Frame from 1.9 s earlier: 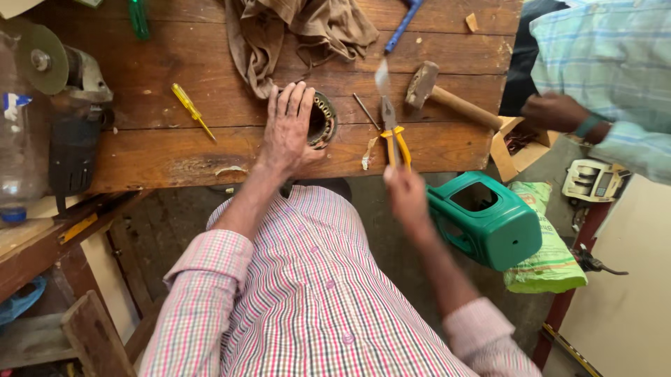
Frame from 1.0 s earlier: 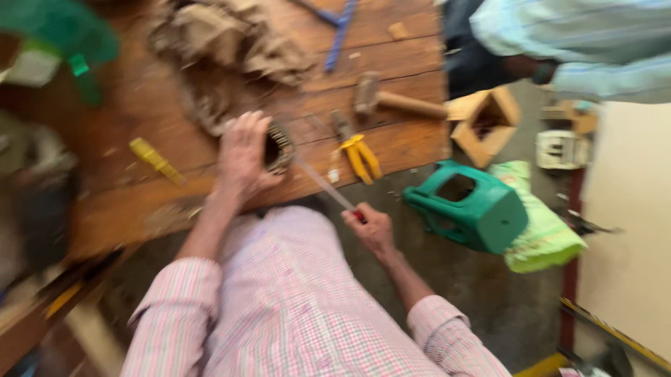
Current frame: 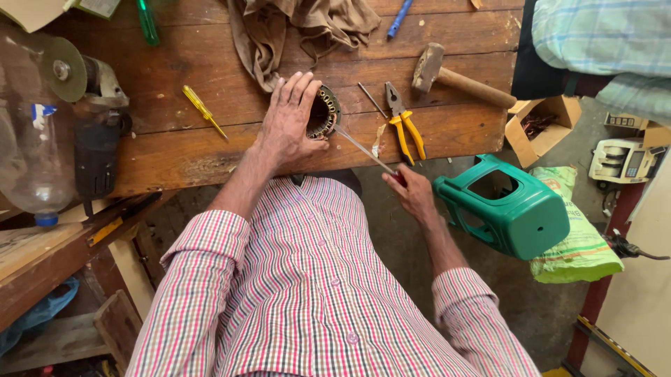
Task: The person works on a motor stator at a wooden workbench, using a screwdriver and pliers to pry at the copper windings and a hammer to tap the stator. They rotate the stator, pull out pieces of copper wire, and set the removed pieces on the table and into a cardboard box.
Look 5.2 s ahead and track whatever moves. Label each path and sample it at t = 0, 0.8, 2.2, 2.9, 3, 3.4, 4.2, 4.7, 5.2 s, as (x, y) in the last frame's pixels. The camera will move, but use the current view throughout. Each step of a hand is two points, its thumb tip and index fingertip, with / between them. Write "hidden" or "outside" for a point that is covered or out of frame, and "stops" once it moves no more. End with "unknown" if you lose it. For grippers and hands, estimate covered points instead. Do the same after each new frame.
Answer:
round motor stator with copper windings: (315, 112) (315, 117) (318, 118) (319, 118) (319, 118) (320, 117) (317, 118) (307, 97) (296, 74)
long red-handled screwdriver: (381, 163) (376, 170) (369, 203) (363, 193) (362, 193) (347, 192) (410, 190) (394, 181) (401, 169)
left hand: (326, 148)/(317, 81) (322, 154)/(320, 86) (331, 155)/(326, 87) (330, 159)/(322, 87) (331, 160)/(320, 89) (329, 153)/(319, 88) (324, 144)/(332, 87) (316, 123)/(287, 56) (310, 105)/(274, 50)
right hand: (383, 174)/(396, 177) (381, 181)/(389, 181) (375, 206)/(357, 211) (364, 191)/(372, 215) (363, 190)/(372, 215) (343, 175)/(355, 196) (405, 205)/(406, 211) (391, 202)/(392, 205) (399, 190)/(401, 192)

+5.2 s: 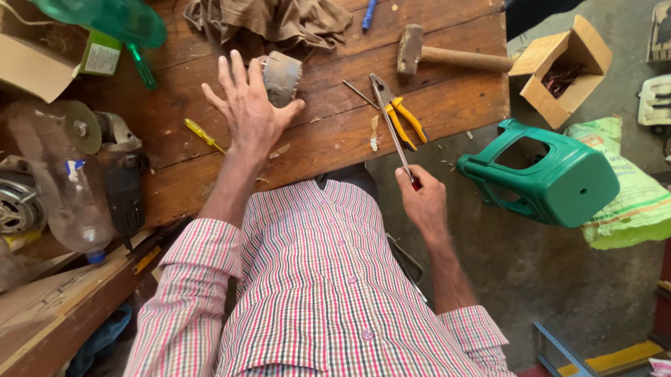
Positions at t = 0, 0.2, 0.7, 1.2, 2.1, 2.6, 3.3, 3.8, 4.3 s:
round motor stator with copper windings: (280, 80) (282, 79) (306, 108) (300, 101) (296, 91) (316, 103) (325, 69) stops
long red-handled screwdriver: (399, 150) (409, 152) (411, 160) (403, 155) (397, 60) stops
wooden-handled hammer: (443, 57) (443, 57) (443, 57) (443, 57) (443, 57) (443, 57) (443, 57) (433, 70) (433, 71)
left hand: (299, 105)/(256, 62) (289, 102)/(253, 60) (292, 121)/(283, 80) (292, 97)/(279, 59) (297, 86)/(275, 53) (312, 106)/(336, 91) (391, 140)/(414, 120) (379, 114)/(381, 100) (370, 117)/(369, 108)
right hand: (400, 170)/(404, 173) (399, 173)/(402, 176) (399, 178)/(401, 180) (397, 175)/(401, 172) (392, 124)/(397, 116) (398, 145)/(417, 132) (444, 75)/(457, 39) (438, 95)/(452, 78) (439, 94)/(451, 76)

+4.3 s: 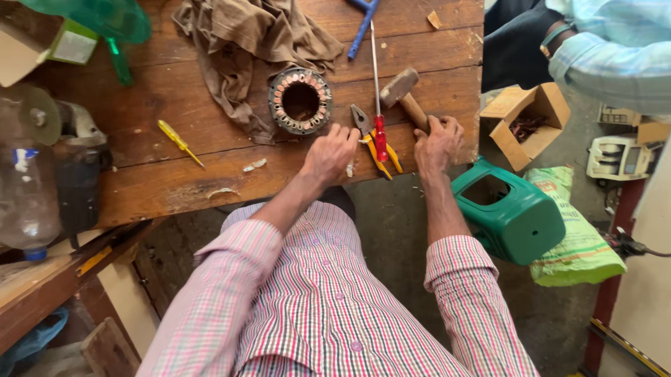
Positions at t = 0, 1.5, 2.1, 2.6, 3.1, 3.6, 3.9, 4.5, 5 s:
wooden-handled hammer: (413, 109) (422, 111) (420, 110) (455, 127) (373, 168) (360, 163) (366, 165) (352, 163) (361, 153)
thin metal rod: hidden (308, 113) (322, 126) (322, 126) (329, 122) stops
left hand: (349, 144)/(349, 135) (316, 118)/(316, 116) (316, 124)/(323, 121) (312, 132)/(323, 125) (318, 126)/(329, 118) (319, 130)/(329, 122) (317, 124)/(329, 118) stops
right hand: (416, 130)/(429, 115) (428, 131)/(437, 118) (411, 127)/(434, 114) (446, 145)/(442, 151) (360, 178)/(373, 169) (353, 172)/(369, 170) (357, 177)/(372, 174) (347, 172)/(362, 170) (357, 168)/(372, 167)

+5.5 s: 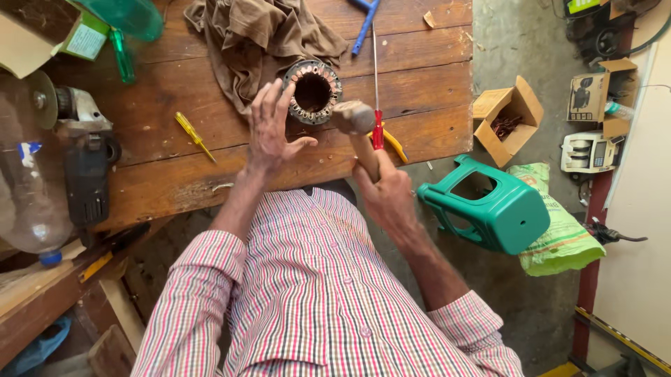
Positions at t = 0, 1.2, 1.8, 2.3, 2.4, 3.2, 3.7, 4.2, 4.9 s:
round motor stator with copper windings: (311, 92) (313, 88) (322, 100) (322, 100) (322, 100) (322, 100) (322, 100) (319, 109) (331, 111)
wooden-handled hammer: (363, 147) (367, 149) (364, 166) (369, 167) (370, 170) (363, 172) (340, 117) (359, 143) (366, 166)
left hand: (321, 143)/(290, 84) (332, 119)/(324, 93) (309, 115)/(318, 113) (315, 123)/(320, 125) (303, 114)/(308, 116) (296, 122)/(294, 116) (292, 119)/(297, 114) (314, 121)/(319, 115) (324, 121)/(334, 114)
right hand: (354, 162)/(367, 164) (357, 169)/(365, 169) (355, 178)/(362, 184) (360, 180)/(367, 182) (363, 182)/(370, 188) (353, 184)/(363, 191) (332, 128)/(345, 130) (351, 149)/(360, 152) (360, 171)/(362, 172)

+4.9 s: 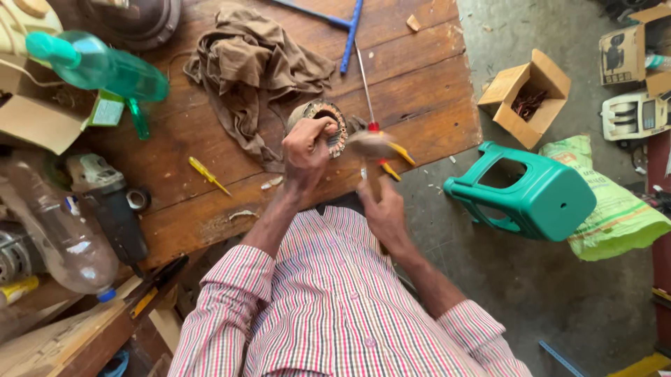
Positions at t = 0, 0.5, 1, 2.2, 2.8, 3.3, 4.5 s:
round motor stator with copper windings: (318, 129) (313, 152) (302, 147) stops
wooden-handled hammer: (373, 172) (353, 136) (360, 140) (374, 177) (375, 177) (368, 182) (381, 192)
thin metal rod: hidden hidden hidden hidden hidden (279, 175) (305, 150)
left hand: (323, 136)/(331, 128) (320, 153)/(324, 146) (304, 148)/(313, 141) (290, 162)/(292, 157) (272, 143)/(271, 136) (268, 167)/(274, 168) (313, 150)/(315, 145)
right hand: (367, 178)/(370, 179) (350, 142)/(357, 135) (348, 149)/(356, 139) (368, 187)/(374, 190) (367, 192)/(373, 198) (361, 194)/(368, 203) (372, 201)/(377, 210)

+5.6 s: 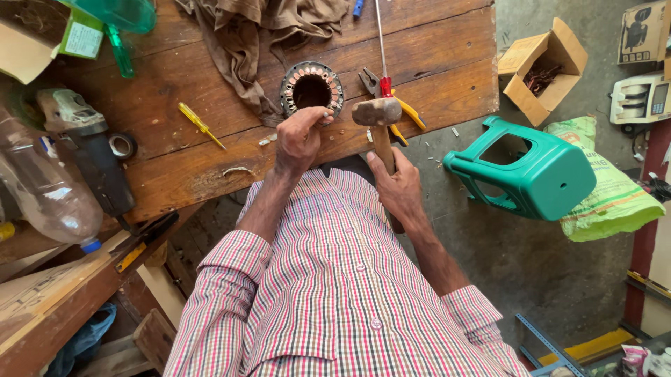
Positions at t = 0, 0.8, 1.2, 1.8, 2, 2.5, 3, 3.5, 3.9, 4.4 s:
round motor stator with copper windings: (311, 93) (311, 93) (311, 93) (311, 93) (311, 93) (311, 88) (311, 88) (310, 90) (317, 92) (319, 105)
wooden-handled hammer: (382, 145) (395, 156) (387, 161) (365, 152) (379, 157) (363, 156) (364, 145) (386, 155) (390, 158) (408, 163)
thin metal rod: (328, 113) (334, 118) (334, 120) (334, 119) (334, 118) (330, 114) (327, 110) (315, 99) (330, 110) (350, 124)
left hand: (315, 120)/(329, 110) (325, 122)/(334, 114) (328, 123)/(335, 113) (321, 122)/(328, 111) (323, 122)/(333, 111) (326, 114)/(330, 112) (325, 111)/(327, 106) (307, 77)/(287, 62) (314, 92)/(292, 69) (316, 100)/(295, 68)
right hand: (370, 156)/(375, 162) (375, 165)/(388, 162) (371, 171)/(385, 167) (355, 165)/(369, 162) (364, 168)/(379, 163) (352, 165)/(370, 165) (358, 159)/(372, 161) (375, 169)/(385, 174) (379, 170)/(386, 179) (399, 162)/(396, 175)

